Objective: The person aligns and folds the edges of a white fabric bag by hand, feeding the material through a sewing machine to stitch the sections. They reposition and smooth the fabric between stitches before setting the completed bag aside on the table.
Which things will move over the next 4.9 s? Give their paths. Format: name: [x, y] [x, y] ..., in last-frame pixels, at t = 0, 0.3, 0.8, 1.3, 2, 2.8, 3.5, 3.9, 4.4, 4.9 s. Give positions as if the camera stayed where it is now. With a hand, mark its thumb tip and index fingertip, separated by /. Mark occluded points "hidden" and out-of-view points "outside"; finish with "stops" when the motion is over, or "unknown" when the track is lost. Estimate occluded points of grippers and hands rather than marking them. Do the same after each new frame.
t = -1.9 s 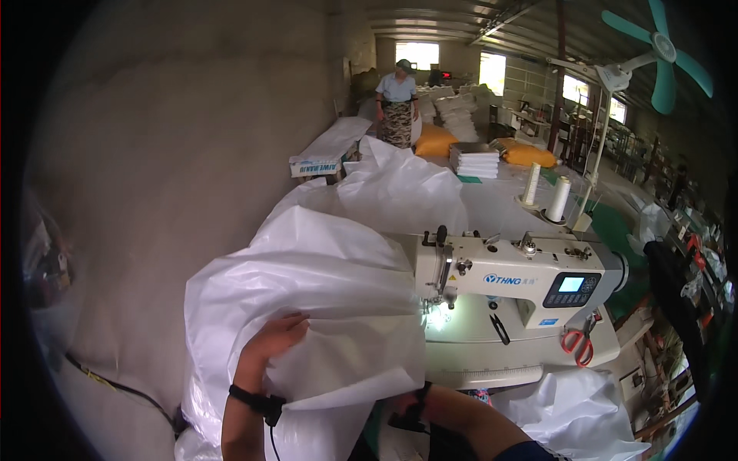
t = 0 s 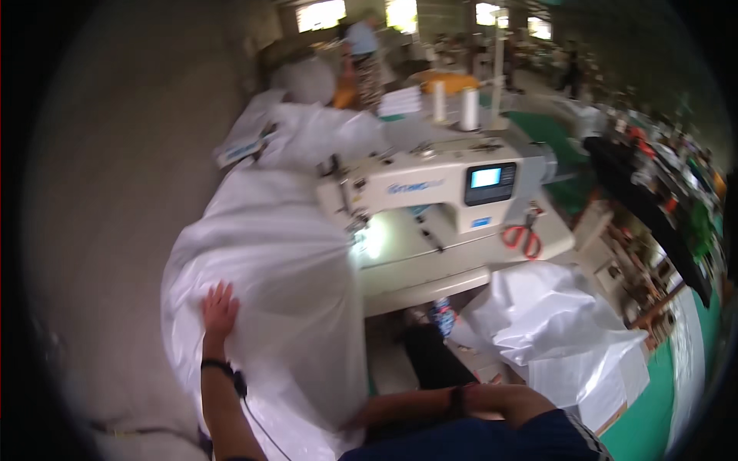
large white woven fabric bag: [268, 300] [269, 310] [274, 319] [273, 320] [271, 319] [268, 339] [266, 331] [264, 318] [266, 308] [267, 307]
left hand: [237, 303]/[229, 285] [255, 297]/[258, 295] [394, 407]/[393, 394] [299, 358]/[296, 352] [355, 379]/[349, 381] [370, 374]/[368, 372] [382, 389]/[377, 390] [371, 387]/[367, 385] [372, 345]/[370, 343] [370, 346]/[364, 351]
right hand: [354, 421]/[345, 421] [378, 405]/[370, 405] [376, 370]/[374, 362] [377, 357]/[377, 347] [372, 404]/[366, 409] [370, 405]/[371, 399] [366, 286]/[372, 285] [359, 292]/[364, 276] [365, 306]/[372, 284] [363, 327]/[365, 318]

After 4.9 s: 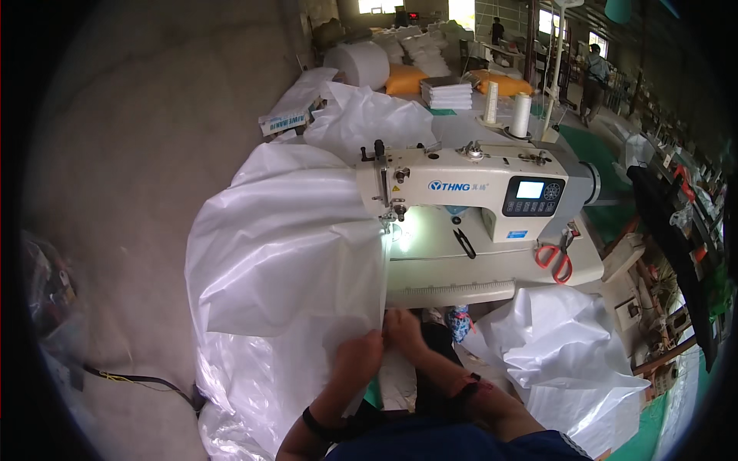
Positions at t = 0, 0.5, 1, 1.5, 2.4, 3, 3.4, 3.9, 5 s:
large white woven fabric bag: [286, 282] [285, 281] [282, 269] [279, 260] [268, 279] [262, 231] [262, 243] [264, 270] [282, 290]
left hand: [382, 340]/[375, 343] [390, 338]/[390, 333] [287, 286]/[293, 271] [292, 258]/[295, 243] [276, 280]/[269, 263] [248, 262]/[245, 247] [239, 268]/[241, 254] [314, 336]/[311, 328] [364, 400]/[365, 398]
right hand: [379, 318]/[383, 310] [389, 304]/[398, 279] [390, 296]/[393, 275] [388, 259]/[392, 244] [353, 314]/[350, 297] [287, 262]/[285, 244] [291, 321]/[275, 295] [338, 409]/[328, 403] [369, 351]/[361, 355]

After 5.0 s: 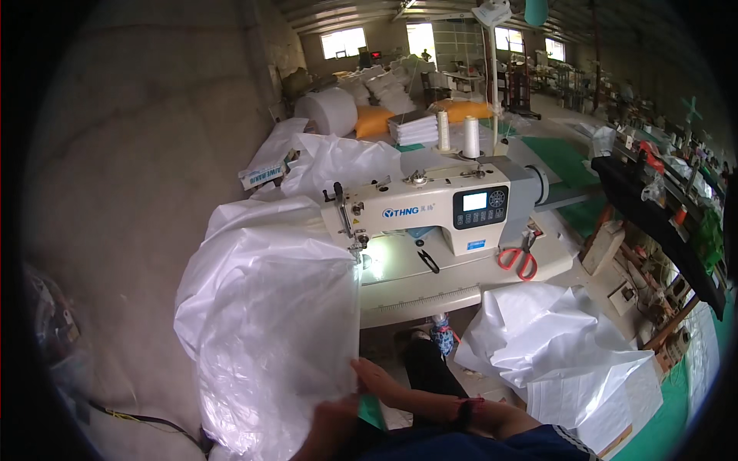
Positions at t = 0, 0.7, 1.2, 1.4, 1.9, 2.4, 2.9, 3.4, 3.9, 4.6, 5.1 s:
left hand: [354, 410]/[354, 407] [272, 335]/[274, 319] [313, 335]/[314, 328] [325, 339]/[322, 338] [311, 343]/[305, 330] [284, 318]/[269, 304] [268, 303]/[261, 297] [366, 347]/[362, 348] [390, 388]/[386, 388] [280, 310]/[271, 297] [295, 326]/[283, 308]
right hand: [354, 366]/[348, 372] [354, 419]/[349, 420] [367, 380]/[368, 381] [363, 347]/[374, 330] [336, 390]/[330, 398] [383, 378]/[393, 372] [386, 371]/[381, 379] [386, 353]/[385, 353] [380, 363]/[376, 352] [372, 369]/[376, 339] [367, 330]/[367, 305]

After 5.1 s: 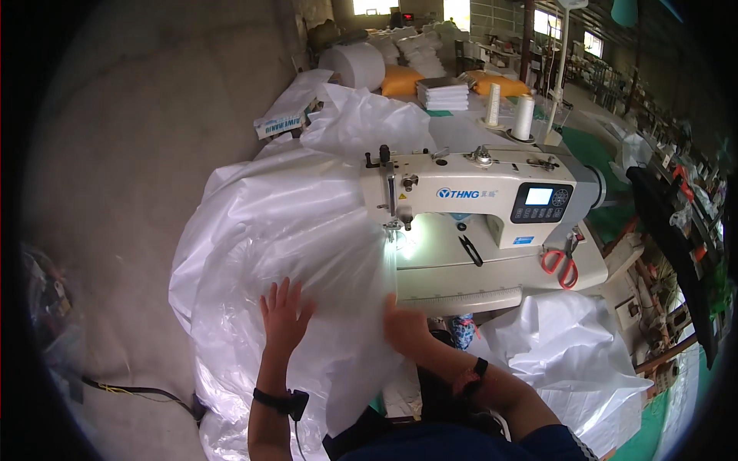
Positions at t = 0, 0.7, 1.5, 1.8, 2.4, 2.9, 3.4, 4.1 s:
large white woven fabric bag: [284, 288] [277, 285] [295, 299] [292, 294] [282, 288] [289, 291] [291, 261] [299, 273]
left hand: [309, 308]/[297, 286] [299, 275]/[290, 261] [356, 328]/[347, 317] [323, 332]/[318, 318] [291, 327]/[284, 314] [203, 341]/[196, 333] [254, 282]/[248, 282] [294, 288]/[285, 269]
right hand: [392, 320]/[396, 292] [392, 279]/[391, 265] [441, 346]/[447, 350] [440, 355]/[450, 351] [381, 273]/[388, 285] [471, 361]/[477, 358] [413, 358]/[408, 356] [411, 370]/[405, 360]

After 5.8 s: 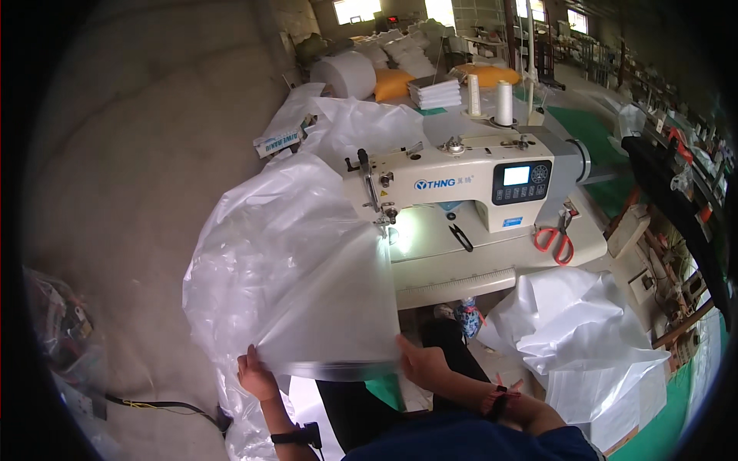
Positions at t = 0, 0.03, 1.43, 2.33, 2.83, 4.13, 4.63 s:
large white woven fabric bag: [291, 271] [291, 270] [270, 238] [275, 246] [272, 250] [271, 253] [265, 251]
left hand: [258, 362]/[253, 348] [257, 361]/[251, 345] [273, 270]/[272, 264] [383, 246]/[381, 241] [382, 252]/[377, 250] [375, 249]/[381, 241] [296, 265]/[295, 257]
right hand: [404, 360]/[401, 340] [404, 357]/[403, 337] [406, 249]/[398, 237] [389, 249]/[393, 250] [391, 248]/[393, 246] [399, 249]/[393, 243] [396, 256]/[392, 248]

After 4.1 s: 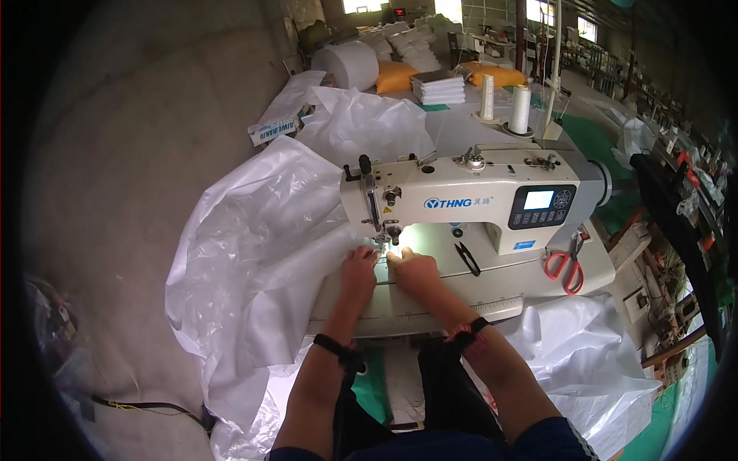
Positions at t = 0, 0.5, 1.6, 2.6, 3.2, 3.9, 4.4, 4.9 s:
large white woven fabric bag: [256, 263] [250, 261] [286, 308] [250, 359] [257, 367] [265, 363] [271, 358] [271, 354]
left hand: [372, 263]/[378, 254] [283, 277]/[283, 268] [272, 287]/[259, 277] [349, 392]/[340, 379] [320, 383]/[321, 384] [336, 373]/[321, 347] [371, 378]/[371, 374] [373, 292]/[383, 285]
right hand: [398, 264]/[391, 257] [394, 273]/[390, 263] [423, 393]/[419, 394] [341, 448]/[337, 443] [345, 391]/[338, 391] [377, 371]/[385, 370] [381, 322]/[389, 324] [390, 317]/[394, 299]

